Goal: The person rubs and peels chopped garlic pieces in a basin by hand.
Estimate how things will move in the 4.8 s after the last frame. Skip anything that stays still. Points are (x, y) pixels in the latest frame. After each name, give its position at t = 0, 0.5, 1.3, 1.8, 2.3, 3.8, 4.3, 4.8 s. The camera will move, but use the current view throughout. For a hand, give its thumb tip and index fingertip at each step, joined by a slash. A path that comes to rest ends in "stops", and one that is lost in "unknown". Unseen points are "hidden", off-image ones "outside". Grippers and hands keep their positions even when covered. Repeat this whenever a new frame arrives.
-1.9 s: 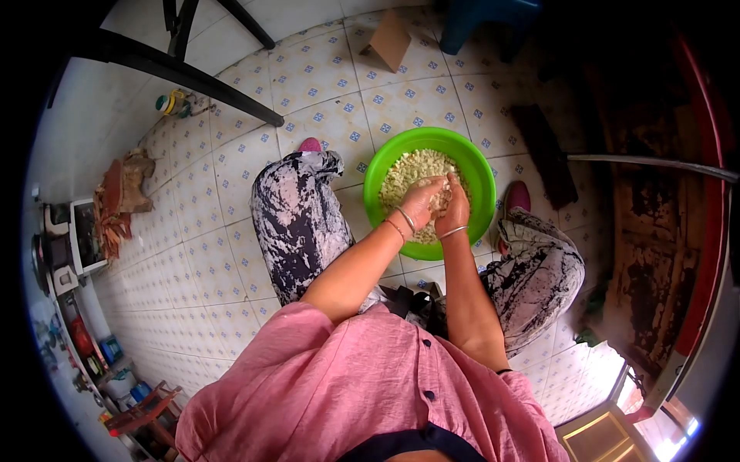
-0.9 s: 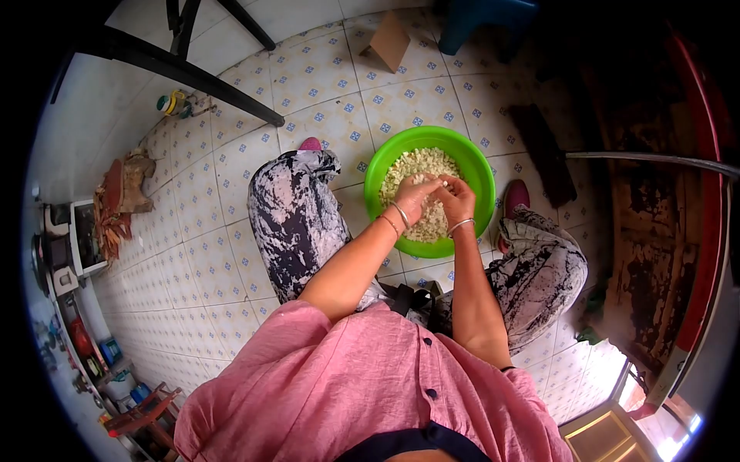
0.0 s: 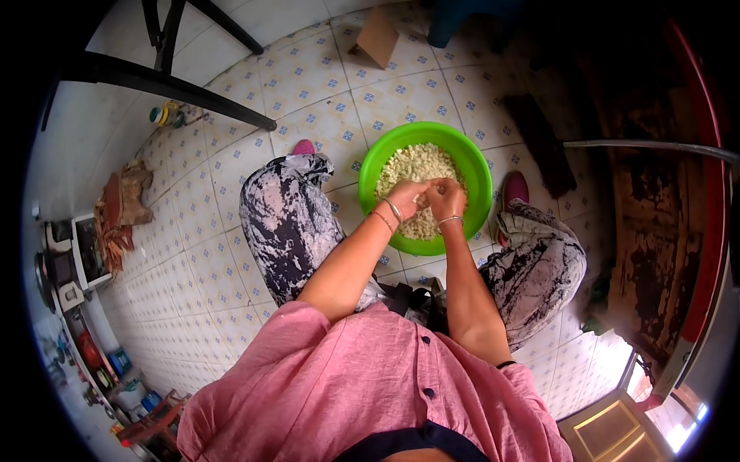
left hand: (431, 184)/(433, 184) (433, 182)/(435, 182) (393, 167)/(382, 165) (416, 155)/(405, 163) (426, 156)/(417, 157) (425, 180)/(436, 184) (419, 179)/(433, 184) (433, 175)/(441, 182)
right hand: (430, 188)/(432, 185) (435, 189)/(430, 178) (469, 185)/(463, 192) (444, 162)/(445, 169) (437, 161)/(440, 154) (436, 177)/(434, 171) (433, 178)/(428, 174) (431, 179)/(423, 178)

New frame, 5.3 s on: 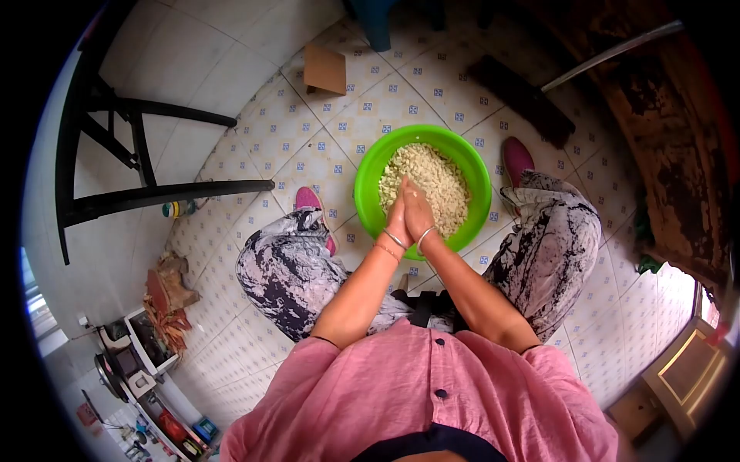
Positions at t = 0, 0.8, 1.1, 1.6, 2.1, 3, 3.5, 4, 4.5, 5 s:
chopped garlic pieces: (414, 191) (419, 192) (418, 191) (413, 172) (402, 174) (420, 180) (420, 182) (416, 184) stops
left hand: (407, 185)/(423, 185) (403, 175)/(405, 172) (386, 154)/(387, 157) (401, 149)/(412, 155) (387, 158)/(402, 160) (408, 176)/(424, 174) (410, 177)/(423, 175) (408, 179)/(426, 179) (401, 176)/(420, 175) (400, 174)/(419, 173)
right hand: (415, 183)/(411, 181) (433, 163)/(434, 160) (444, 150)/(442, 156) (410, 148)/(418, 148) (400, 160)/(397, 156) (420, 168)/(417, 164) (420, 169)/(411, 174) (415, 172)/(412, 166) (410, 176)/(407, 166) (410, 179)/(407, 171)

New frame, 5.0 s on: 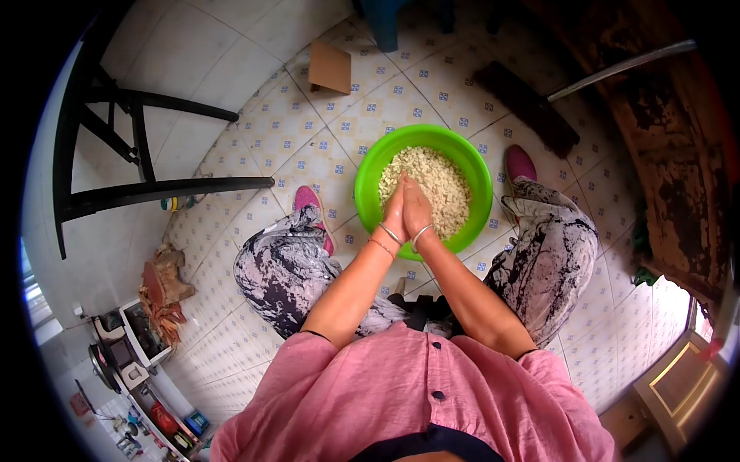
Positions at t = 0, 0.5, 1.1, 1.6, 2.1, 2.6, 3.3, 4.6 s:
left hand: (401, 178)/(419, 178) (397, 172)/(416, 180) (404, 182)/(420, 180) (396, 214)/(389, 216) (410, 190)/(423, 193) (406, 183)/(422, 187) (413, 186)/(428, 183) (427, 194)/(425, 182)
right hand: (410, 183)/(407, 175) (406, 186)/(404, 175) (413, 177)/(415, 169) (468, 188)/(463, 189) (437, 185)/(444, 183) (419, 187)/(420, 178) (426, 177)/(424, 172) (438, 180)/(420, 177)

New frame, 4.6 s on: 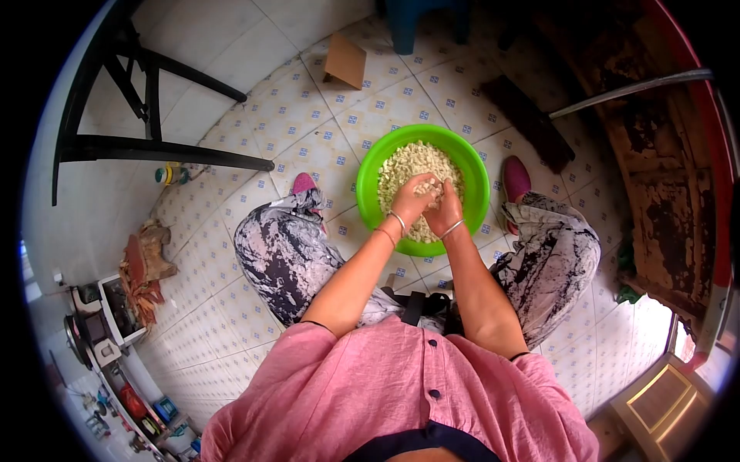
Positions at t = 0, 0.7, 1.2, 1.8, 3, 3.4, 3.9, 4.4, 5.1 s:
left hand: (436, 192)/(435, 180) (426, 190)/(430, 182) (421, 187)/(418, 184) (415, 181)/(413, 184) (415, 190)/(411, 181) (411, 179)/(411, 178) (410, 193)/(407, 184) (413, 190)/(414, 192) (411, 191)/(412, 184)
right hand: (447, 181)/(428, 175) (432, 179)/(416, 178) (427, 180)/(423, 176) (420, 185)/(419, 182) (422, 183)/(425, 176) (412, 184)/(416, 184) (450, 193)/(453, 182) (428, 201)/(438, 189) (421, 190)/(425, 187)

